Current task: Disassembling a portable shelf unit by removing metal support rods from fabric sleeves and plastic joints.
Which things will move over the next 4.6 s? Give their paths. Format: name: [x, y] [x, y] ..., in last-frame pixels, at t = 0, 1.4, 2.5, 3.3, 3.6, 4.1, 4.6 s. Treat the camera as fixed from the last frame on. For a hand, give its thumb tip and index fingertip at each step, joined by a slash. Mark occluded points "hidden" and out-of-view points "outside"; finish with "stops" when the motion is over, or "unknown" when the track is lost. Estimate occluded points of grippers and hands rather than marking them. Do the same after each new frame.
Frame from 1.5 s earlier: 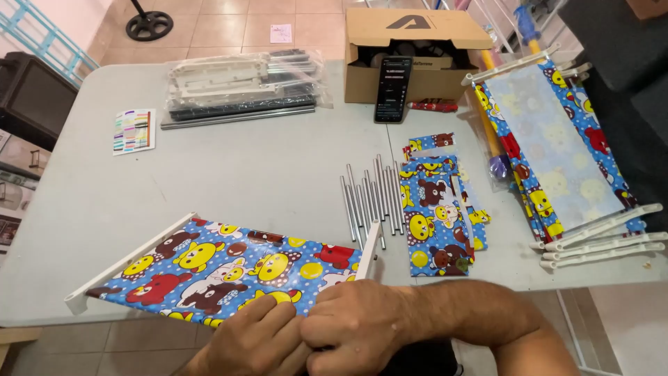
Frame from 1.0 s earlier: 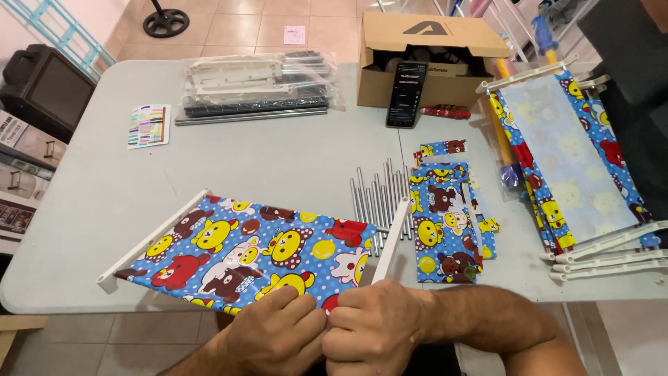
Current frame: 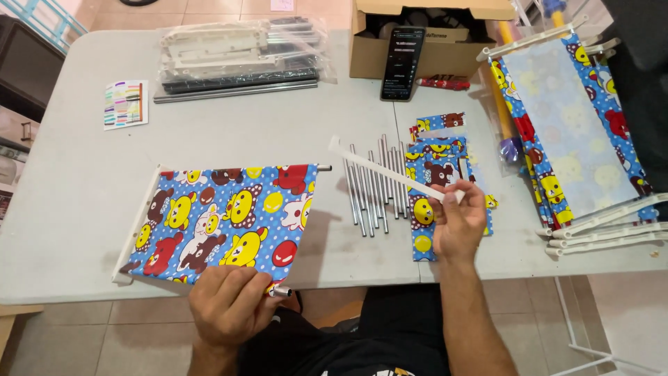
blue cartoon-print fabric sleeve: [221, 221] [310, 247] [155, 194] stops
white plastic end bracket: [391, 172] [364, 166] [373, 182] [374, 183] [374, 183] [374, 183] [315, 180]
white plastic end bracket: [137, 223] [209, 229] [109, 278] stops
bunch of short metal rods: [376, 188] [376, 188] [376, 188] [376, 188] [376, 188] [378, 178] [306, 164]
stack of folded cartoon-print fabric sleeves: [444, 178] [444, 178] [444, 178] [451, 177] [463, 184] stops
left hand: [283, 295]/[266, 279] [211, 238]/[208, 247] [143, 269]/[90, 285] [350, 220]/[337, 196] [352, 219]/[341, 197] [352, 221]/[345, 201] [319, 191]/[298, 172]
right hand: [447, 190]/[456, 185] [383, 232]/[383, 219] [402, 218]/[409, 200] [408, 191]/[412, 174] [432, 190]/[445, 173] [402, 186]/[410, 173] [322, 192]/[337, 170]

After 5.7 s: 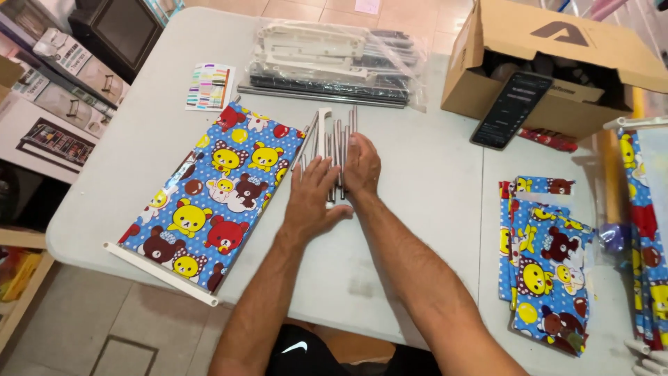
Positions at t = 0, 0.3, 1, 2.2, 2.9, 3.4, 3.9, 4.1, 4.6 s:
blue cartoon-print fabric sleeve: [214, 193] [214, 193] [214, 193] [180, 218] [395, 296] [497, 281] [560, 280] [550, 269] [550, 269]
white plastic end bracket: [320, 146] [326, 136] [322, 133] [318, 146] stops
white plastic end bracket: [161, 274] [161, 274] [161, 274] [136, 324] [280, 286] [105, 239] [120, 293] [225, 283] [421, 334]
long metal rod: hidden hidden hidden hidden hidden [231, 180] [182, 160] [334, 221] outside
long metal rod: hidden hidden hidden hidden hidden [235, 310] [272, 281] [353, 350] outside
left hand: [358, 213]/[340, 168] [331, 180]/[329, 165] [343, 178]/[327, 164] [145, 313]/[136, 310] [282, 290]/[282, 279] [115, 248]/[118, 277] [122, 307]/[137, 305] [224, 294]/[232, 295] [412, 357]/[414, 343]
right hand: [356, 138]/[351, 136] [348, 147]/[354, 139] [352, 146]/[349, 142] [383, 259]/[380, 239] [502, 319]/[494, 309] [594, 313]/[591, 302] [592, 349]/[596, 343] [608, 367]/[650, 374] [457, 329]/[462, 311]

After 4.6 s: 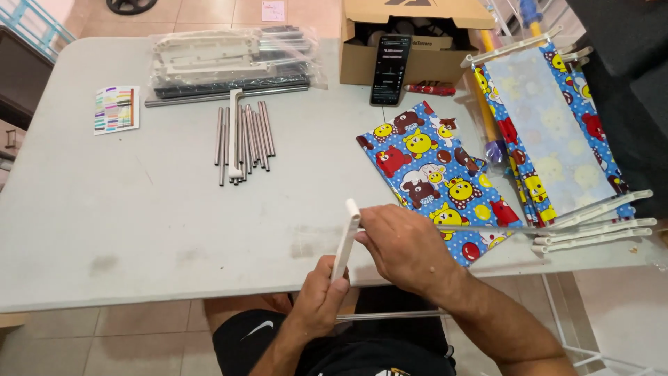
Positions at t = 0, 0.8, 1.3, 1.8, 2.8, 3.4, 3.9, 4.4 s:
white plastic end bracket: [341, 256] [326, 279] [298, 271] [237, 328] outside [176, 193] [142, 226] [17, 318]
long metal rod: [459, 228] [500, 209] [463, 175] [411, 179] [200, 181] stops
long metal rod: [438, 313] [465, 319] [435, 302] [342, 344] [291, 348] [339, 219] [307, 214] [219, 221]
left hand: [341, 278]/[345, 271] [312, 239]/[315, 203] [264, 206]/[285, 200] [167, 269]/[191, 260] outside [185, 244]/[216, 241] [147, 250]/[175, 273] [5, 344]/[54, 352]
right hand: [358, 235]/[359, 220] [334, 229]/[337, 233] [316, 203]/[326, 201] [268, 232]/[278, 231] [222, 322]/[240, 303] [298, 224]/[306, 239] [236, 259]/[257, 248] [174, 274]/[193, 262]

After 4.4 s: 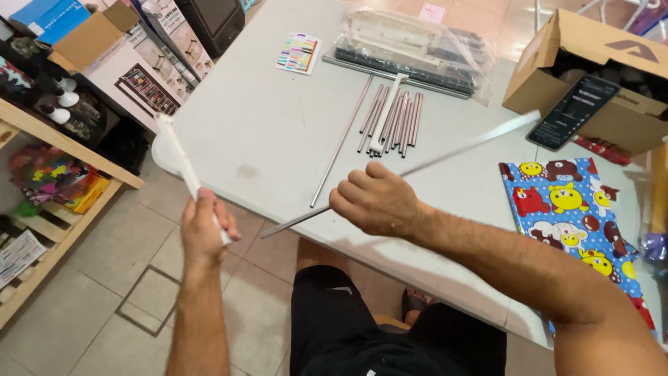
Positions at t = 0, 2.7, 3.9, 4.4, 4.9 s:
white plastic end bracket: [191, 178] hidden [456, 125] [456, 125] hidden
long metal rod: [402, 174] hidden [445, 145] [445, 145] hidden
clear plastic snack bag: hidden outside [609, 365] [555, 330] [592, 350]
left hand: [197, 192]/[220, 215] [537, 302]/[545, 286] [657, 372]/[615, 369] [586, 308]/[559, 322] [611, 331]/[571, 338]
right hand: [333, 201]/[346, 199] outside outside outside outside

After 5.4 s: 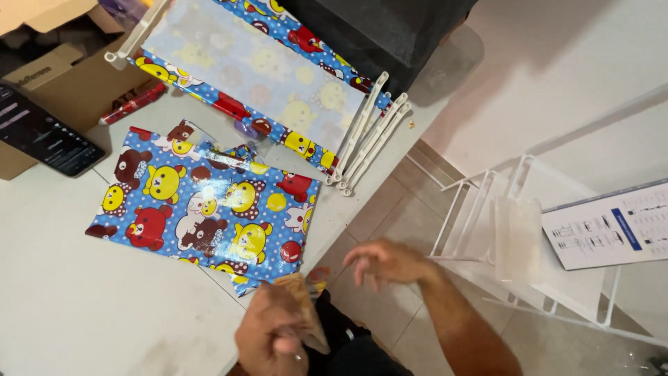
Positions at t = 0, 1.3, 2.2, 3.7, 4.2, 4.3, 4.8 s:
clear plastic snack bag: [303, 311] [433, 81] [424, 89] stops
left hand: [288, 343]/[305, 322] [277, 300]/[257, 275] [275, 301]/[256, 277] [273, 306]/[257, 280] [257, 328]/[242, 305] [242, 358]/[228, 335] outside
right hand: [366, 253]/[343, 258] [464, 58]/[449, 49] [410, 122]/[413, 122] [422, 140]/[415, 134] [362, 331]/[358, 348] unknown

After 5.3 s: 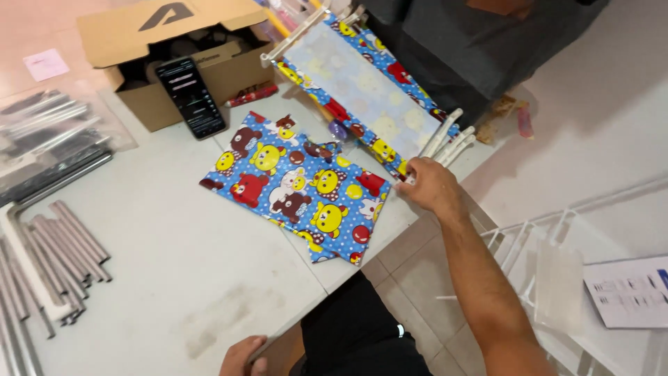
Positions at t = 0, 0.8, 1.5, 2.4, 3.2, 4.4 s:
assembled fabric shelf tier with white brackets: [360, 92] [378, 121] outside outside outside outside
left hand: [263, 360]/[261, 340] [266, 374]/[260, 351] outside unknown
right hand: [393, 187]/[406, 177] [528, 176]/[527, 189] [317, 320]/[285, 281] outside outside outside

